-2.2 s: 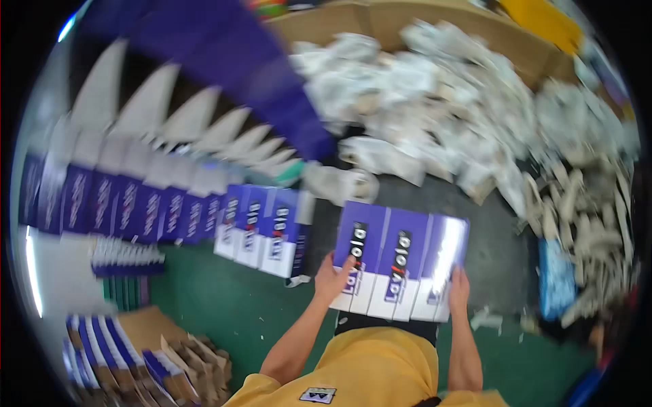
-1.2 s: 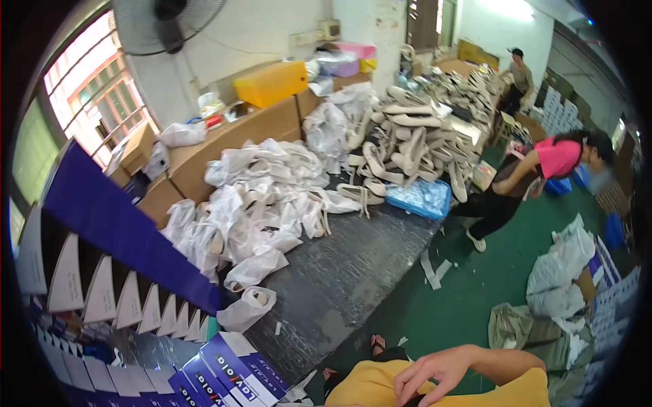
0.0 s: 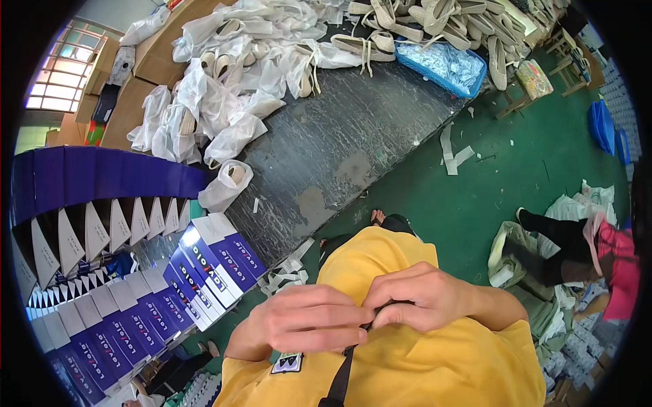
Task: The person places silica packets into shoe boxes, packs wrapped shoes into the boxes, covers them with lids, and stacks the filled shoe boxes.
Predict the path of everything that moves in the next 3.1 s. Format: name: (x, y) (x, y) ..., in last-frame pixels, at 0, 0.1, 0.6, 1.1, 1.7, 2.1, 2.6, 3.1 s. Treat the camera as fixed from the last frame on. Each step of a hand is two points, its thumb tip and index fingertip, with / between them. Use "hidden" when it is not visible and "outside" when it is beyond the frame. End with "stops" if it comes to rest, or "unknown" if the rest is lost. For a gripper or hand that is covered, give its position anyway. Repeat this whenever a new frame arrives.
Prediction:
left hand: (354, 333)/(364, 325) (358, 333)/(365, 328) (330, 344)/(332, 335) (75, 328)/(64, 288) (98, 122)/(92, 120) (287, 200)/(293, 192) (184, 264)/(180, 242) (121, 283)/(122, 305)
right hand: (377, 323)/(371, 314) (377, 323)/(372, 316) (353, 312)/(346, 309) (380, 207)/(369, 206) (396, 187)/(389, 190) (325, 205)/(298, 196) (322, 152)/(300, 129) (256, 205)/(234, 194)

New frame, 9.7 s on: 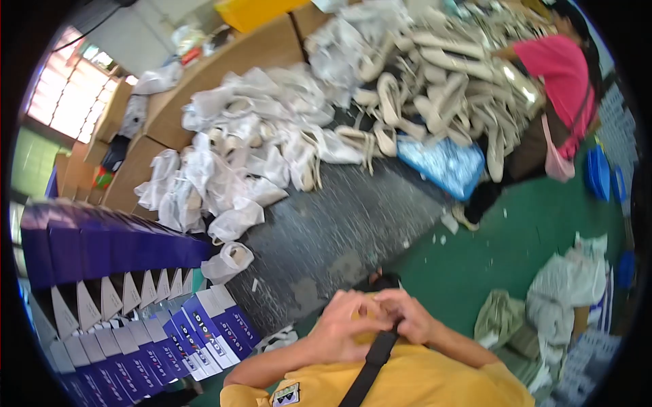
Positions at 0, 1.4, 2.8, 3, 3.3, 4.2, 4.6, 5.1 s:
purple Laviola shoe box: hidden hidden (323, 252) (369, 213) (371, 204) stops
purple Laviola shoe box: hidden (54, 315) (274, 284) (299, 252) (292, 252) (301, 254) stops
handful of silica packets: hidden hidden hidden hidden hidden (449, 152) (333, 194) (380, 182)
handful of silica packets: hidden hidden hidden hidden hidden hidden (347, 223) (317, 240)
left hand: (382, 335)/(384, 328) outside (265, 285)/(254, 286) (286, 285)/(277, 284) (281, 282)/(270, 280) (339, 229)/(325, 215) (332, 214)/(339, 206) (306, 231)/(310, 231)
right hand: (392, 321)/(376, 293) (172, 280)/(150, 270) (370, 221)/(360, 212) (409, 189)/(408, 181) (421, 169)/(427, 156) (443, 153)/(446, 149) (335, 194)/(333, 189) (384, 184)/(383, 182)

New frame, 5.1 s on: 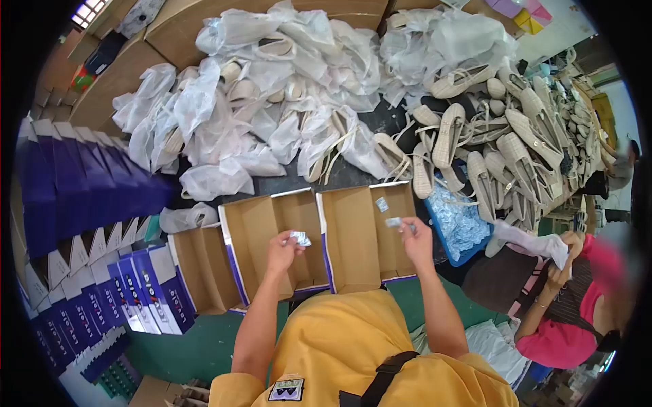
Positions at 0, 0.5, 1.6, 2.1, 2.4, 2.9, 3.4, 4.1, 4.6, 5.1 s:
handful of silica packets: (397, 223) (340, 251) hidden hidden hidden hidden hidden hidden hidden hidden
handful of silica packets: (300, 239) (245, 257) (228, 270) (228, 270) (228, 270) (228, 270) (228, 270) (228, 270) hidden hidden
shoe in white wrapper: (216, 181) (216, 181) (176, 180) (274, 262) (297, 248) hidden hidden hidden hidden hidden
shoe in white wrapper: hidden hidden (392, 96) (322, 222) (299, 222) stops
shoe in white wrapper: hidden hidden (239, 165) (239, 165) (239, 165) (243, 171) (229, 230) (287, 255) hidden hidden
shoe in white wrapper: hidden hidden hidden hidden hidden (455, 52) (452, 112) (374, 252) (401, 230) (401, 226)
shoe in white wrapper: hidden hidden hidden hidden hidden hidden hidden (285, 138) (285, 138) (319, 125)
shoe in white wrapper: hidden hidden hidden hidden hidden hidden hidden hidden (473, 47) (464, 33)
left hand: (296, 236)/(299, 236) (233, 266)/(238, 265) (169, 189)/(161, 184) (266, 251)/(258, 235) (260, 214)/(248, 199) (233, 168)/(238, 164) (212, 235)/(235, 215) (280, 259)/(296, 249) (371, 216)/(371, 203) (320, 145)/(311, 145)
right hand: (401, 228)/(400, 224) (342, 254)/(333, 243) (402, 94)/(401, 94) (317, 247)/(317, 230) (345, 184)/(345, 179) (435, 54)/(458, 55) (455, 117)/(486, 104) (390, 276)/(383, 247) (413, 212)/(414, 199) (441, 40)/(458, 53)

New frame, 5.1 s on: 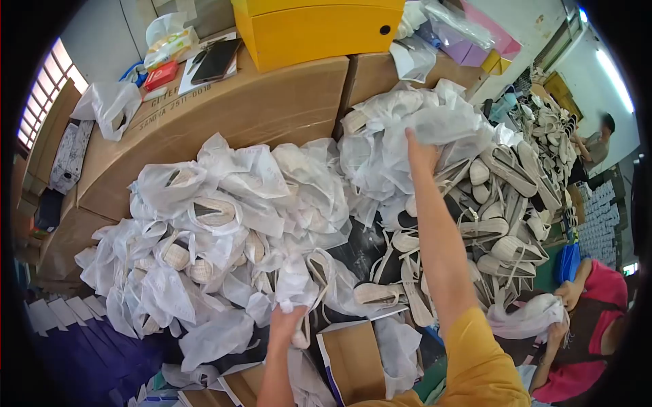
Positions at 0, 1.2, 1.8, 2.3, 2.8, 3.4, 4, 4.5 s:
purple Laviola shoe box: (367, 361) (367, 361) (367, 361) (364, 374) (356, 372) outside outside outside
purple Laviola shoe box: (275, 385) (284, 393) (297, 394) (295, 399) (295, 399) outside outside outside
purple Laviola shoe box: (206, 399) (206, 399) (206, 399) outside outside outside outside outside
shoe in white wrapper: (294, 285) outside hidden hidden hidden hidden hidden hidden
shoe in white wrapper: (440, 127) outside outside outside hidden hidden hidden hidden
left hand: (302, 309)/(291, 305) outside outside/(240, 399) outside outside outside outside outside
right hand: (411, 137)/(431, 144) outside outside/(307, 396) (379, 382)/(386, 368) (370, 377)/(371, 365) outside unknown

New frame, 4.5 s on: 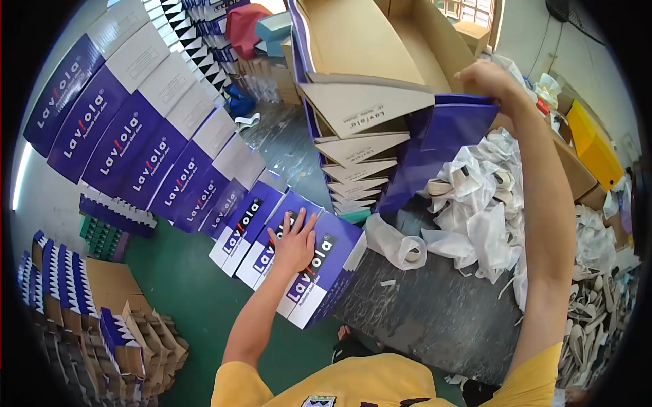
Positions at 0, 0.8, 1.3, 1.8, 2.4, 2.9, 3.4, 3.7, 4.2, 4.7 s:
purple Laviola shoe box: (392, 71) (483, 309) (452, 319) (501, 342) stops
purple Laviola shoe box: (397, 144) (433, 303) (426, 310) (447, 316) stops
purple Laviola shoe box: (392, 170) (415, 295) (369, 284) stops
handful of silica packets: hidden hidden hidden hidden (535, 368) (519, 331) (521, 348) (489, 332) (516, 336) (511, 357)
handful of silica packets: hidden hidden hidden hidden hidden (499, 335) (472, 313) (411, 299) hidden hidden
shoe in white wrapper: hidden hidden hidden hidden hidden hidden (443, 246) (443, 246) (443, 246) (453, 230)
left hand: (312, 234)/(313, 216) (417, 317)/(417, 283) (418, 318)/(406, 302) (426, 317)/(425, 307) (499, 337)/(498, 318) (503, 328)/(504, 321) (469, 312)/(467, 306) (407, 295)/(404, 289) (468, 259)/(460, 247) (462, 241)/(456, 231)
right hand: (456, 77)/(459, 80) (487, 334)/(492, 327) (491, 351)/(492, 347) (528, 364)/(536, 361) (540, 364)/(542, 363) (533, 338)/(536, 331) (535, 342)/(535, 336) (510, 327)/(510, 320) (535, 327)/(534, 324) (579, 305)/(583, 299)

